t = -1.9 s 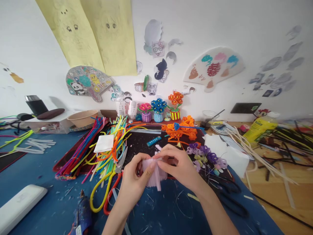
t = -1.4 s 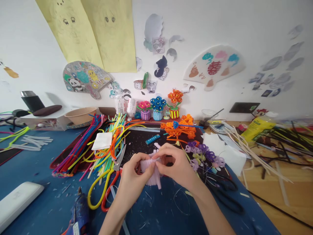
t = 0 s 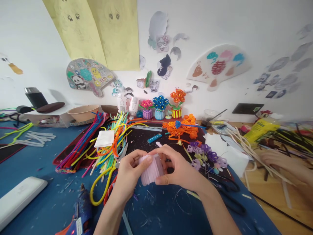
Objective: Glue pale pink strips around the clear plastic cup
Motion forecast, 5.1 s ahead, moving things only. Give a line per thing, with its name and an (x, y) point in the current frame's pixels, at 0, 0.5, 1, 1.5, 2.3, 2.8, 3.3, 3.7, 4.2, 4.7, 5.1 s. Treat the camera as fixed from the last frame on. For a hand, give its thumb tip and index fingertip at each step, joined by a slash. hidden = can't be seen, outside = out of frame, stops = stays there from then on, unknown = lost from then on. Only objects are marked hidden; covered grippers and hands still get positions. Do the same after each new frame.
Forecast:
clear plastic cup covered with pale pink strips: (152, 169) (151, 169) (150, 171) (155, 167) (163, 151) (166, 151) (163, 152) (162, 155) (161, 155) stops
left hand: (155, 158)/(150, 161) (152, 156)/(148, 160) (146, 156)/(145, 158) (161, 182)/(152, 160) (168, 149)/(165, 147) (168, 152)/(167, 143) (164, 148)/(161, 142) (159, 149)/(158, 140) (158, 151)/(161, 143) stops
right hand: (152, 184)/(150, 157) (150, 184)/(146, 158) (150, 183)/(147, 153) (154, 179)/(151, 154) (167, 159)/(165, 144) (168, 158)/(168, 143) (167, 158)/(164, 143) (167, 161)/(164, 148) (167, 163)/(164, 150) (167, 162)/(162, 150) (165, 164)/(161, 150)

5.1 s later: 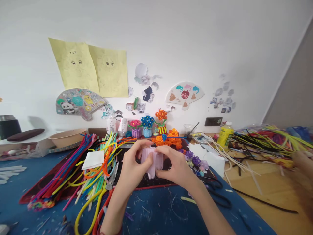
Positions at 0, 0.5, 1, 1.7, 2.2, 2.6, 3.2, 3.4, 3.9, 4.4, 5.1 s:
clear plastic cup covered with pale pink strips: (152, 160) (153, 161) (154, 160) (155, 158) (154, 149) (157, 149) (159, 156) (158, 157) (160, 152) (158, 155) (162, 151)
left hand: (150, 155)/(151, 145) (154, 157)/(157, 148) (155, 159)/(158, 149) (158, 154)/(159, 145) (148, 143)/(145, 136) (150, 148)/(147, 140) (154, 152)/(151, 146) (154, 152)/(152, 149) (156, 154)/(157, 147) (160, 161)/(159, 144) (165, 161)/(160, 137)
right hand: (158, 168)/(153, 153) (157, 158)/(157, 158) (159, 159)/(161, 163) (160, 154)/(161, 161) (169, 143)/(166, 133) (164, 152)/(159, 138) (153, 172)/(159, 135) (155, 167)/(156, 137) (154, 164)/(163, 133) (168, 163)/(160, 133) (164, 150)/(166, 140)

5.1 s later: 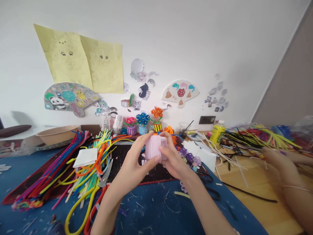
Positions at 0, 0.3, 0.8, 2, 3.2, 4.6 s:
clear plastic cup covered with pale pink strips: (156, 148) (153, 148) (153, 150) (153, 147) (154, 142) (159, 146)
left hand: (159, 157)/(155, 134) (154, 153)/(151, 134) (152, 158)/(150, 135) (154, 157)/(149, 133) (148, 153)/(148, 140) (149, 146)/(146, 140)
right hand: (158, 146)/(160, 137) (155, 149)/(157, 133) (153, 156)/(154, 134) (156, 154)/(156, 132) (150, 150)/(155, 131) (168, 135)/(154, 138)

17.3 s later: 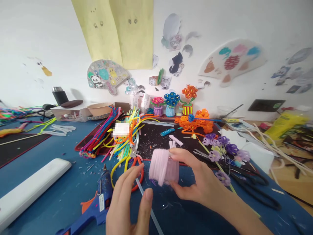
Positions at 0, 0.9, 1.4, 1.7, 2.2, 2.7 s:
clear plastic cup covered with pale pink strips: (164, 167) (165, 168) (166, 167) (166, 166) (168, 165) (173, 155)
right hand: (175, 179)/(172, 159) (175, 181)/(170, 172) (176, 184)/(171, 172) (177, 181)/(170, 172) (178, 181)/(169, 168) (183, 169)/(178, 159)

